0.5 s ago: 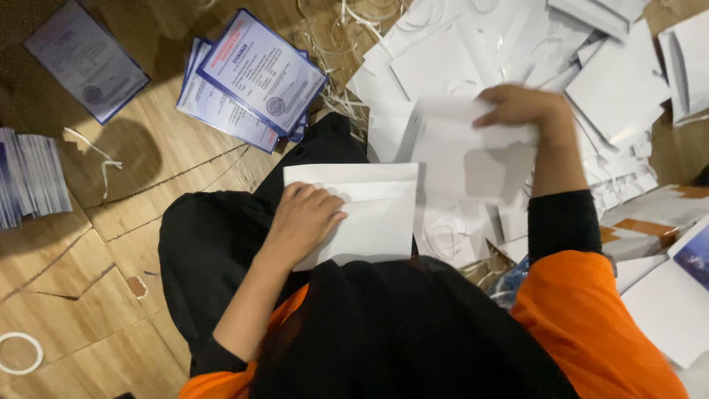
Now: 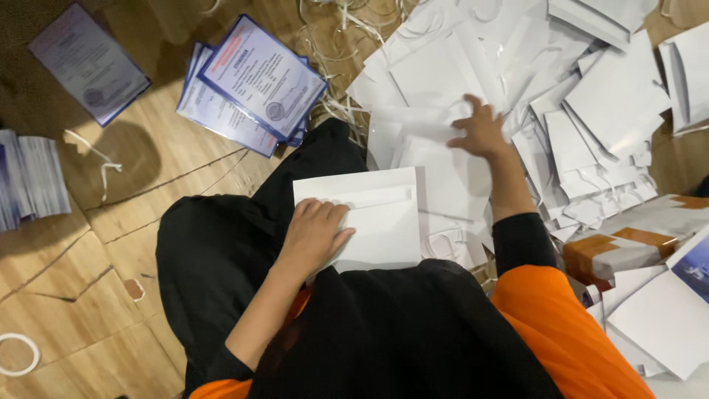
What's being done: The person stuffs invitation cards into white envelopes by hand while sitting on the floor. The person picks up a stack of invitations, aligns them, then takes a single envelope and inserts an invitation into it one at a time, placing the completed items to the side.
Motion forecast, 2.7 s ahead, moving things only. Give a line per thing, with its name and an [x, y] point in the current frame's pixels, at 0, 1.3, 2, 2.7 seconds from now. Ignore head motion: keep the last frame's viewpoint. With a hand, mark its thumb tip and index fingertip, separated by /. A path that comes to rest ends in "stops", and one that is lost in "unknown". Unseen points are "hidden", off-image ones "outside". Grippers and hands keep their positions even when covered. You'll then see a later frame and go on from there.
stack of white envelopes: [360, 219] [344, 207] [363, 189] [397, 202]
flat white paper envelope: [445, 177] [421, 157] [413, 125] [413, 174]
left hand: [353, 236]/[348, 215] [329, 233]/[311, 224] [334, 201]/[322, 188] [346, 215]/[340, 180]
right hand: [444, 151]/[450, 131] [434, 157]/[479, 138] [461, 90]/[430, 99] [468, 179]/[468, 180]

